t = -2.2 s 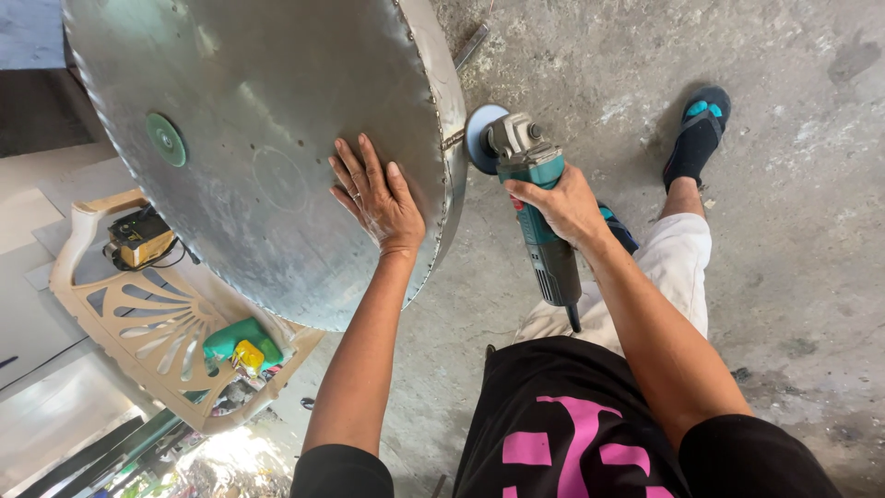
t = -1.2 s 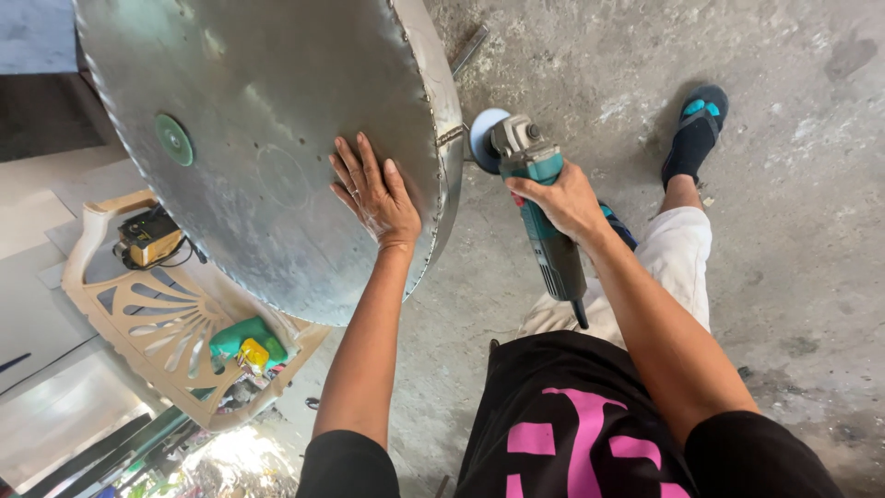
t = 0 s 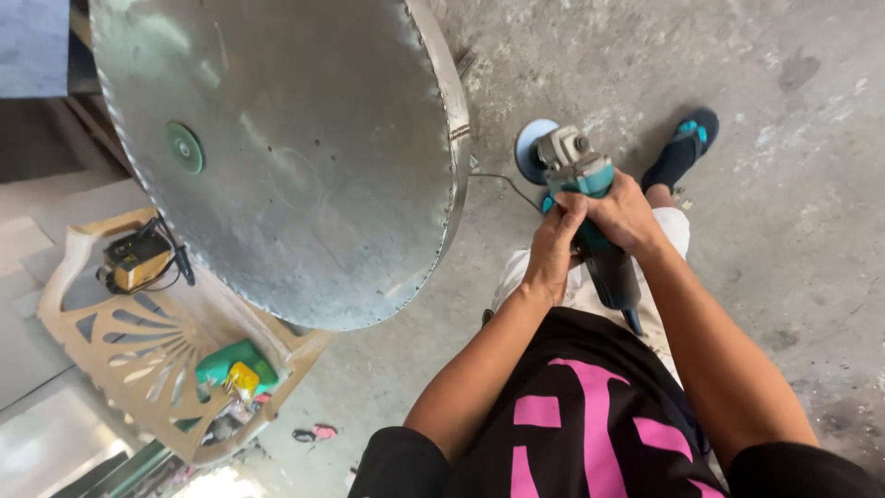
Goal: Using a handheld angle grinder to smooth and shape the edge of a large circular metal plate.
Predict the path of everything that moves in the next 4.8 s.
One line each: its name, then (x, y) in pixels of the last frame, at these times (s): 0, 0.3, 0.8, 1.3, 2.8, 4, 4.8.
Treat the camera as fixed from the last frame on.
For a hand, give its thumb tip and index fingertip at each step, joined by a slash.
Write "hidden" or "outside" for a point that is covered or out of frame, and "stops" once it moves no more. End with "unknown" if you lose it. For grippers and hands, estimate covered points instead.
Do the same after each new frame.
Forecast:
teal angle grinder: (588, 208) (610, 204) (616, 199) (598, 191) (587, 185) stops
left hand: (578, 203)/(579, 191) (590, 193)/(601, 186) (578, 190)/(597, 203) (580, 173)/(579, 184) (562, 179)/(575, 196) stops
right hand: (564, 197)/(573, 181) (595, 183)/(594, 185) (599, 180)/(596, 188) (575, 183)/(577, 180) (564, 190)/(580, 167) (554, 192)/(590, 174) (555, 198)/(589, 179)

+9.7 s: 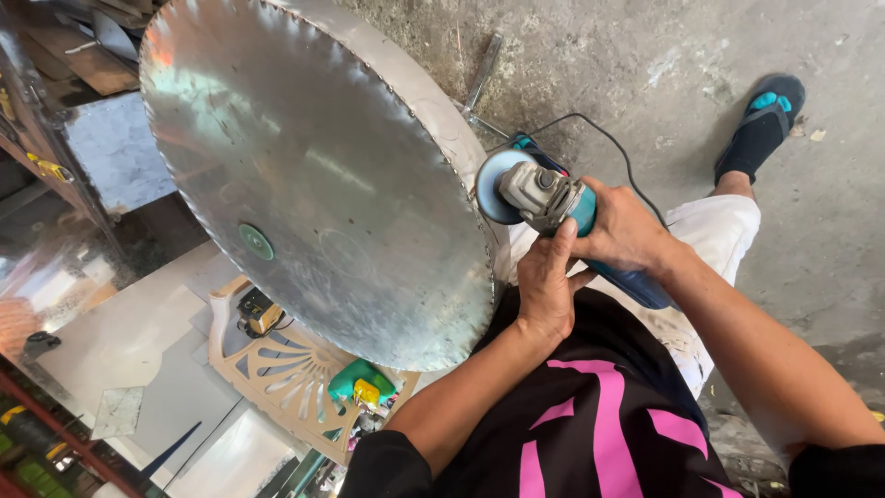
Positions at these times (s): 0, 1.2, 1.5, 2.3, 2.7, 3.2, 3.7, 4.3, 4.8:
teal angle grinder: (578, 219) (582, 202) (583, 205) (585, 203) (589, 202) (586, 200) (587, 203) stops
left hand: (566, 227)/(576, 234) (569, 210)/(578, 221) (570, 212)/(579, 225) (572, 211)/(581, 224) (573, 211)/(581, 220) (570, 210)/(581, 221) (571, 212)/(582, 222) (573, 213)/(581, 224) (568, 210)/(585, 208)
right hand: (558, 242)/(576, 203) (560, 225)/(574, 190) (561, 228)/(573, 189) (563, 226)/(578, 187) (562, 225)/(577, 187) (563, 223)/(580, 185) (562, 227)/(580, 188) (564, 227)/(583, 189) (569, 223)/(573, 198)

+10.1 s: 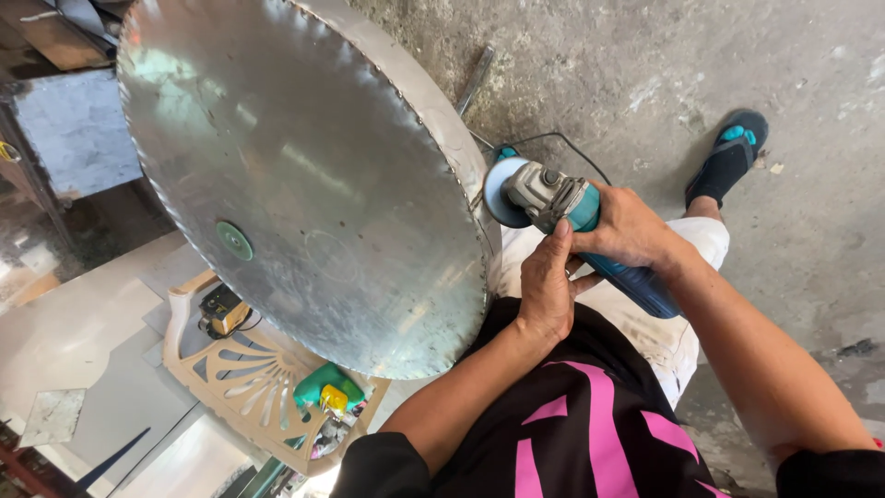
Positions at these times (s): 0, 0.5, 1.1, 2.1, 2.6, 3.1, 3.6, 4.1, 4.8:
left hand: (559, 227)/(582, 224) (560, 219)/(584, 224) (556, 228)/(576, 232) (567, 235)/(575, 236) (569, 221)/(573, 235) (567, 220)/(575, 231) (562, 215)/(570, 226) (562, 218)/(572, 222) (559, 239)/(565, 250)
right hand: (560, 242)/(571, 203) (557, 234)/(595, 203) (550, 244)/(593, 208) (553, 248)/(573, 208) (555, 234)/(570, 197) (555, 233)/(574, 197) (551, 228)/(581, 195) (552, 230)/(583, 198) (548, 251)/(571, 199)

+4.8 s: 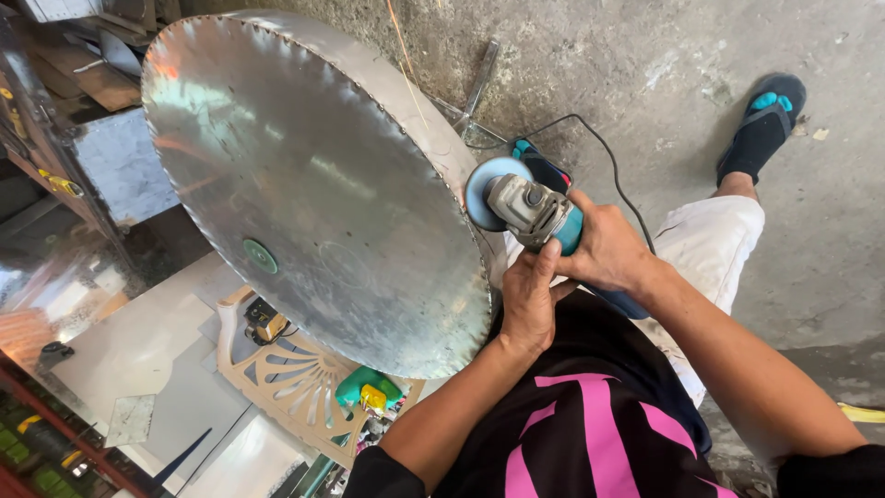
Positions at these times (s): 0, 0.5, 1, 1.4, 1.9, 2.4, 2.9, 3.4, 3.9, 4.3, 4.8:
teal angle grinder: (566, 231) (580, 226) (576, 221) (581, 220) (587, 216) (584, 215) (583, 216) (592, 229) (585, 225) stops
left hand: (549, 244)/(559, 253) (557, 226)/(579, 226) (553, 225)/(574, 226) (557, 224)/(579, 224) (559, 216)/(581, 220) (558, 215)/(580, 220) (555, 212)/(581, 215) (555, 225)/(587, 233) (544, 228)/(576, 226) (543, 220)/(572, 221) (542, 218)/(571, 220)
right hand: (541, 256)/(560, 202) (558, 243)/(562, 210) (557, 240)/(558, 209) (560, 240)/(560, 211) (567, 233)/(566, 219) (565, 229)/(567, 218) (563, 229)/(568, 216) (576, 215)/(570, 221) (556, 208)/(565, 222) (553, 201)/(563, 213) (554, 196)/(562, 211)

